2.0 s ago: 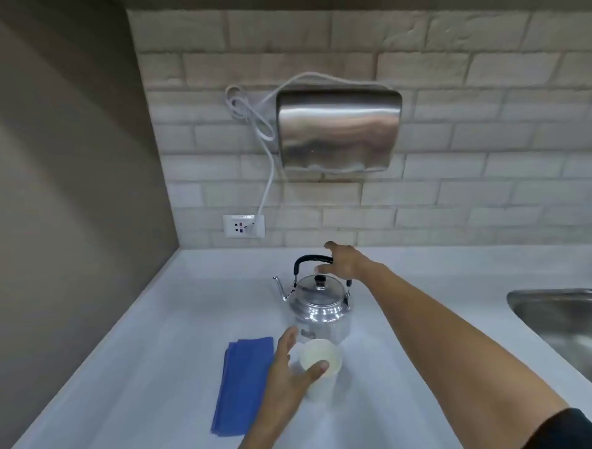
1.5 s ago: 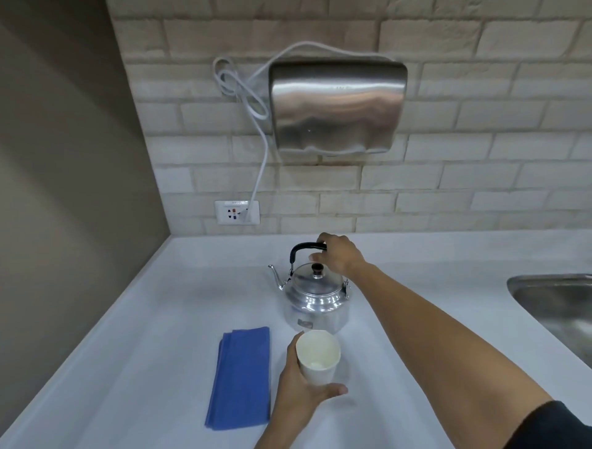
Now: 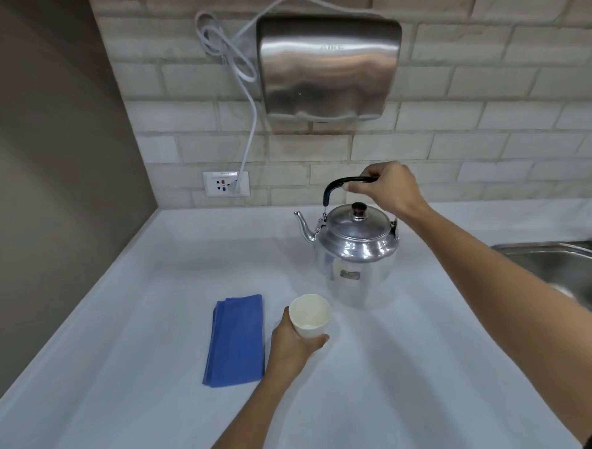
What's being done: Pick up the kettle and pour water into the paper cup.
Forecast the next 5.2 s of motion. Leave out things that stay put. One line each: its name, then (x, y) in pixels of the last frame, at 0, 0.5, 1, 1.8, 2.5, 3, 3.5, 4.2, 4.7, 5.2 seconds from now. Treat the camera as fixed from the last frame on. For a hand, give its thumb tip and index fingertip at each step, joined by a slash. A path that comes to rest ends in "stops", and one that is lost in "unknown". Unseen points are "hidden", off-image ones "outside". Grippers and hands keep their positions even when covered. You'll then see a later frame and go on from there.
silver kettle with black handle: (356, 246) (379, 282) (394, 298) (406, 301) (403, 296) (402, 292) (405, 291) stops
right hand: (342, 183)/(359, 190) (345, 216)/(365, 215) (341, 246)/(361, 239) (343, 250)/(367, 242) (342, 246)/(368, 240) (343, 241)/(367, 235) (343, 241)/(368, 234) (343, 240)/(368, 232) stops

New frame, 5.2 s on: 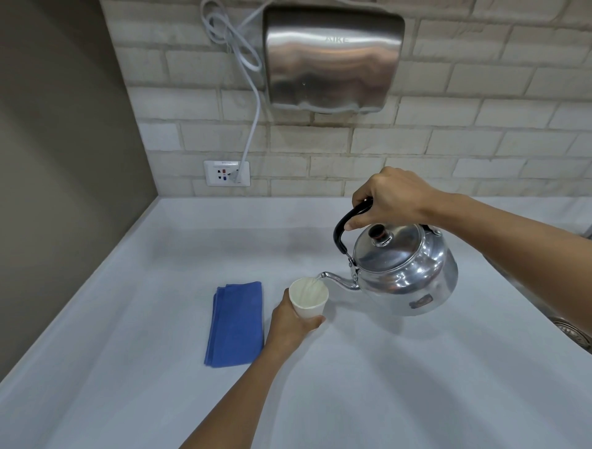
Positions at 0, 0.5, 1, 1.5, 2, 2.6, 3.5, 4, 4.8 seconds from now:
right hand: (342, 224)/(366, 216) (344, 223)/(368, 215) (348, 222)/(374, 214) (350, 220)/(378, 213) (349, 219)/(377, 212) (347, 219)/(375, 212) (348, 218)/(373, 209) stops

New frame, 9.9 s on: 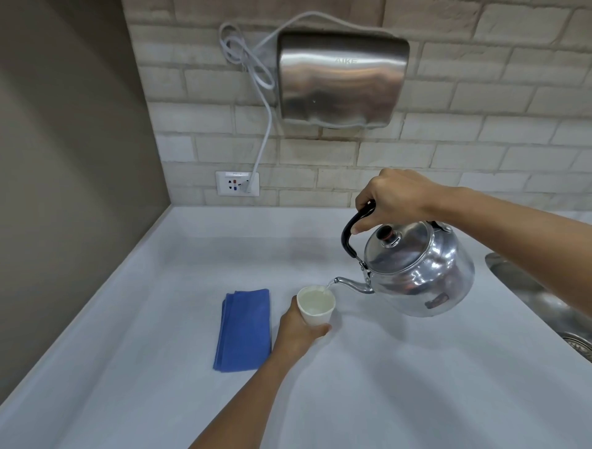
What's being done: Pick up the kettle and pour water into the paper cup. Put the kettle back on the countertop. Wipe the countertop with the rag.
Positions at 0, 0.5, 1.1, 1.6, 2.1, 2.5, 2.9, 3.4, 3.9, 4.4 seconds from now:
silver kettle with black handle: (417, 267) (415, 268) (407, 279) (391, 276) (354, 258) (318, 255) (310, 260) stops
left hand: (331, 327)/(311, 298) (332, 327)/(311, 297) (333, 327)/(311, 297) (333, 328)/(312, 299) (322, 329)/(305, 295) (316, 350)/(304, 323) (315, 357)/(307, 332) (314, 357)/(305, 332) (282, 327)/(280, 308) (275, 317)/(260, 291)
right hand: (347, 228)/(371, 218) (348, 230)/(372, 218) (354, 233)/(376, 226) (357, 223)/(384, 225) (335, 206)/(352, 211) (310, 205)/(322, 213) (301, 210)/(310, 218) (303, 214)/(307, 221) (334, 254)/(335, 240) (346, 360)/(351, 346)

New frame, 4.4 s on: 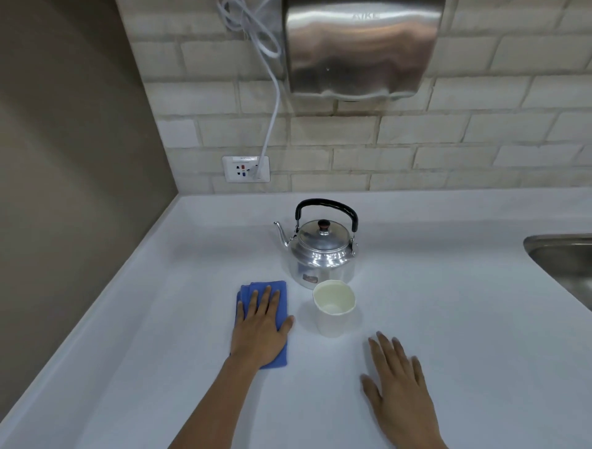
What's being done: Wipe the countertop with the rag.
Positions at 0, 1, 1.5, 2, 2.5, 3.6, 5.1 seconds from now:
folded blue rag: (261, 324) (273, 330) (272, 334) (274, 354) (282, 385) (305, 406) (380, 438)
left hand: (290, 315)/(273, 286) (295, 314)/(289, 290) (298, 321)/(286, 293) (302, 339)/(288, 310) (312, 370)/(293, 355) (257, 346)/(249, 314) (253, 346)/(252, 314)
right hand: (369, 364)/(374, 346) (366, 366)/(372, 357) (366, 368)/(371, 355) (366, 367)/(372, 356) (365, 365)/(371, 355) (279, 378)/(292, 363) (352, 413)/(343, 372)

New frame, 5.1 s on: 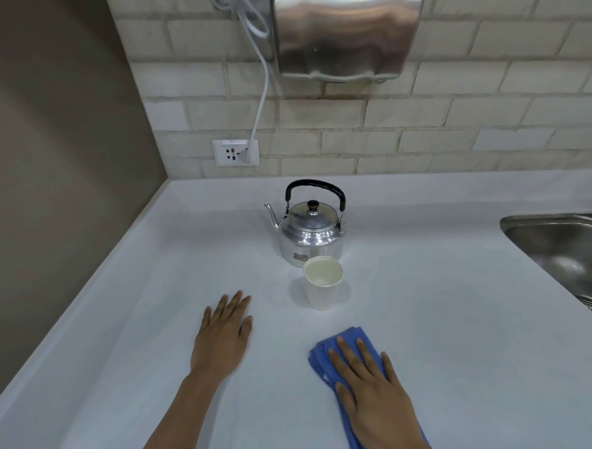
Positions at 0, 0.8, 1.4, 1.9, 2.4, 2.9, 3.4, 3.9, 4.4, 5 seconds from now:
folded blue rag: (365, 393) (385, 333) (381, 315) (396, 332) (399, 366) (325, 378) (312, 385) (267, 380) (258, 310) (258, 310)
left hand: (247, 318)/(245, 290) (248, 317)/(246, 291) (248, 316)/(245, 290) (249, 316)/(247, 292) (248, 313)/(245, 290) (256, 317)/(256, 299) (338, 369)/(310, 329) (298, 368)/(277, 327) (286, 308)/(269, 272) (295, 305)/(272, 276)
right hand: (340, 372)/(332, 338) (366, 317)/(362, 289) (367, 301)/(360, 277) (384, 319)/(376, 289) (378, 350)/(366, 312) (315, 361)/(306, 343) (371, 336)/(368, 328) (373, 335)/(370, 333) (373, 335)/(369, 335) (370, 345)/(369, 337)

